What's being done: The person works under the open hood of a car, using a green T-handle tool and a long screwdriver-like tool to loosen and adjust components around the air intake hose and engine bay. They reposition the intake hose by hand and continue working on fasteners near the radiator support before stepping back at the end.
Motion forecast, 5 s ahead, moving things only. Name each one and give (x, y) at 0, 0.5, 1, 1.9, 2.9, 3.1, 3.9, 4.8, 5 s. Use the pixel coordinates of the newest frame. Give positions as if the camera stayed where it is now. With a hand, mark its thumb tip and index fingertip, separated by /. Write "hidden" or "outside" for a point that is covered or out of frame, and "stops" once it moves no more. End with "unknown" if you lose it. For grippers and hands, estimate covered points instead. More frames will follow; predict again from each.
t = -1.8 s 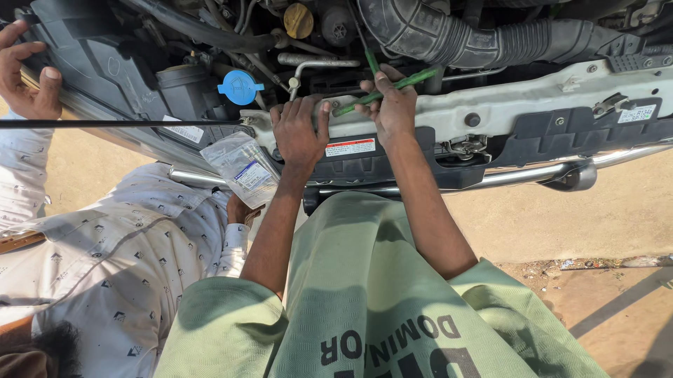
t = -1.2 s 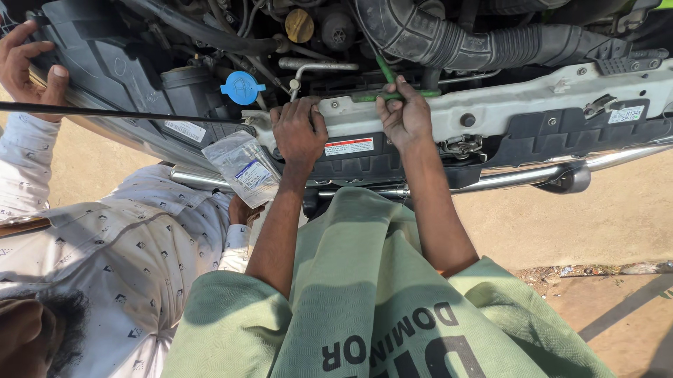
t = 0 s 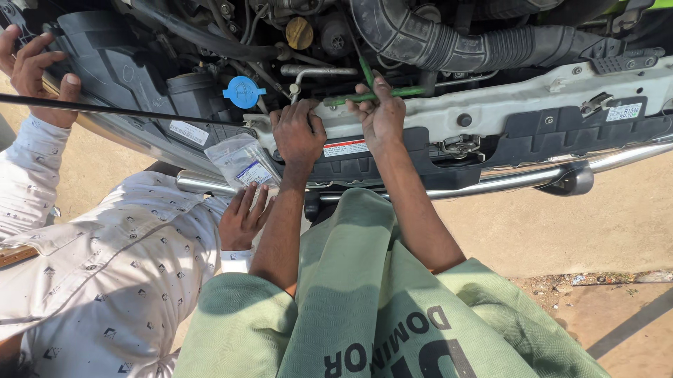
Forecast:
green T-handle socket wrench: (367, 71) (373, 64) (372, 62) (377, 70) (383, 69) (378, 63) (376, 60) (426, 142) (415, 130)
right hand: (382, 72)/(369, 68) (377, 68)/(373, 65) (388, 67)/(382, 66) (388, 80)/(380, 79) (392, 76)/(386, 74) (384, 71)/(379, 70) (383, 71)/(384, 67) (446, 157)/(430, 141) (430, 149)/(415, 133)

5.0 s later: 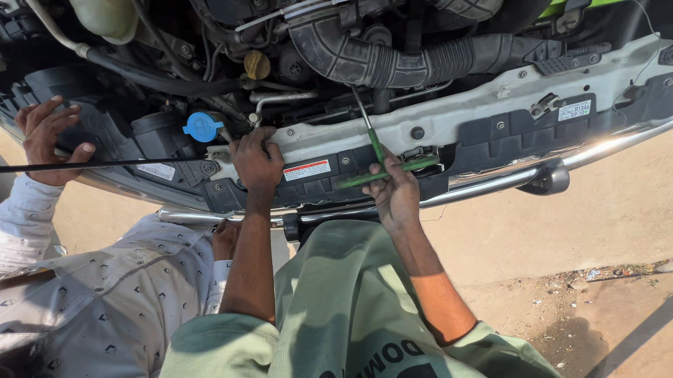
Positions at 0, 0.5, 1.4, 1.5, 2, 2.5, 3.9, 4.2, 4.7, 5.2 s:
green T-handle socket wrench: (375, 143) (325, 112) (337, 114) (338, 114) (341, 113) (346, 118) (504, 189) (473, 150) (429, 78) (417, 84)
black ribbed air intake hose: (389, 67) (389, 67) (389, 67) (389, 67) (389, 67) (389, 67) (376, 103) (374, 105) (391, 105) (397, 101)
left hand: (268, 142)/(272, 131) (260, 148)/(264, 138) (290, 147)/(276, 136) (290, 148)/(276, 136) (291, 150)/(275, 135) (289, 149)/(275, 138) (296, 61)/(296, 47) (292, 65)/(295, 48) (300, 67)/(298, 55) (303, 62)/(305, 52)
right hand: (390, 161)/(377, 146) (332, 128)/(324, 115) (342, 134)/(348, 122) (342, 136)/(347, 123) (350, 134)/(352, 123) (351, 137)/(356, 126) (583, 230)/(539, 210) (513, 169)/(501, 161) (458, 88)/(449, 85) (445, 95)/(434, 98)

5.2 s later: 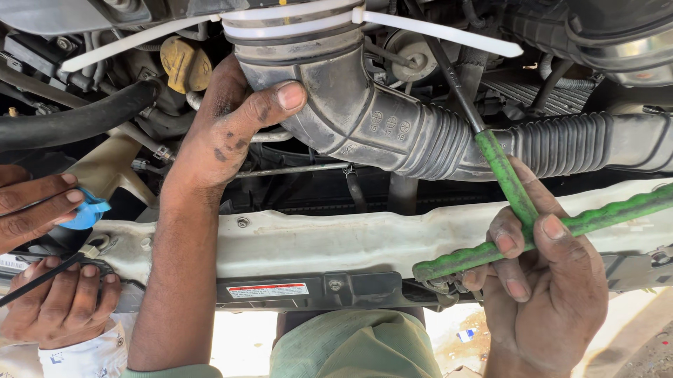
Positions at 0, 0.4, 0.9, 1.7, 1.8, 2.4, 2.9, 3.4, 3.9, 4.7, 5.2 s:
green T-handle socket wrench: (494, 155) (501, 143) (496, 143) (499, 144) (500, 142) (508, 153) (496, 145) (498, 142) (498, 137) (497, 141) (589, 186)
left hand: (287, 102)/(293, 47) (293, 105)/(294, 45) (302, 99)/(296, 33) (306, 100)/(290, 47) (315, 99)/(291, 35) (312, 103)/(286, 36) (316, 102)/(287, 42) (348, 126)/(295, 27) (346, 120)/(280, 27) (357, 130)/(297, 27) (356, 120)/(282, 36)
right hand: (563, 220)/(515, 178) (579, 202)/(517, 162) (536, 199)/(523, 153) (543, 187)/(533, 146) (525, 172)/(526, 146) (550, 188)/(528, 159) (559, 170)/(517, 155) (551, 170)/(520, 156) (540, 166)/(508, 151) (559, 177)/(523, 158) (663, 238)/(622, 234)

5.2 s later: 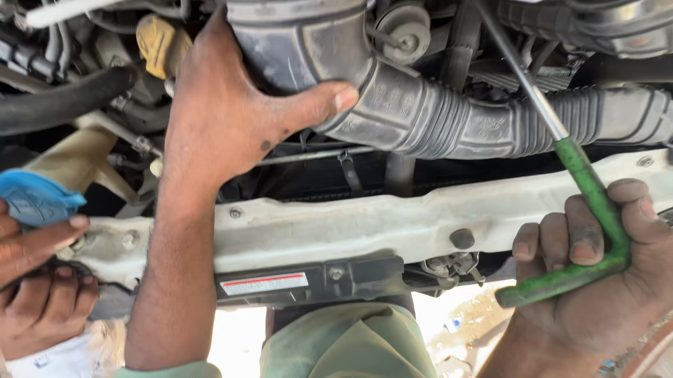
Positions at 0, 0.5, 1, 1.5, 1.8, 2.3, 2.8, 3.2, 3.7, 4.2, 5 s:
green T-handle socket wrench: (575, 163) (609, 212) (577, 142) (566, 116) (560, 99) (540, 44) (534, 94) (533, 111) (552, 130) (552, 96) (570, 102)
black ribbed air intake hose: (440, 123) (439, 120) (442, 119) (439, 118) (455, 112) (451, 84) (423, 103) stops
left hand: (351, 100)/(271, 14) (352, 103)/(271, 28) (358, 101)/(272, 26) (357, 93)/(271, 8) (364, 80)/outside (381, 46)/outside (353, 162)/(326, 155) (335, 152)/(310, 164) (333, 164)/(302, 170) (524, 218)/(497, 194) (524, 222)/(504, 199)
right hand: (645, 207)/(607, 206) (669, 289)/(619, 279) (632, 193)/(594, 192) (628, 161)/(592, 140) (592, 142)/(559, 164) (569, 85)/(558, 83) (545, 110)/(533, 104) (552, 95)/(526, 109) (559, 117)/(549, 117) (584, 132)/(569, 138) (600, 173)/(576, 160)

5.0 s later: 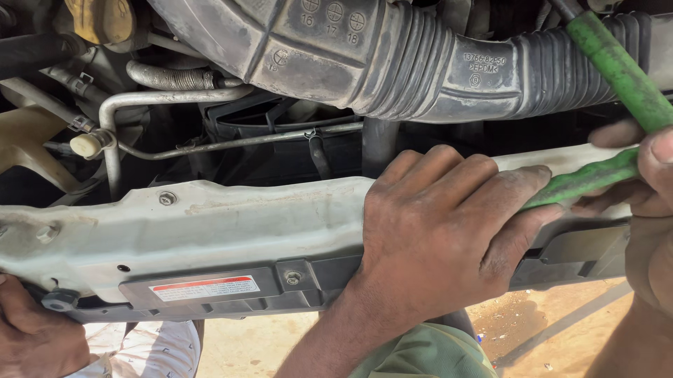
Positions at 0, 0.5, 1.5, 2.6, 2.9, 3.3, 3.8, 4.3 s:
green T-handle socket wrench: (610, 58) (581, 66) (625, 106) (548, 60) (546, 60) (529, 51) (555, 60) (546, 34)
black ribbed air intake hose: (405, 63) (405, 63) (395, 60) (375, 48) (373, 48) (375, 48) (373, 44) (361, 39)
left hand: (555, 215)/(525, 183) (546, 191)/(510, 72) (655, 7)/(551, 18) (551, 29)/(508, 35) (554, 24)/(505, 36) (544, 36)/(510, 29) (563, 20)/(515, 11) (499, 43)/(494, 4)
right hand: (660, 148)/(621, 137) (627, 142)/(624, 115) (583, 105)/(593, 85) (547, 97)/(579, 71) (541, 97)/(577, 70) (524, 99)/(573, 64) (547, 87)/(583, 56) (583, 59)/(545, 27)

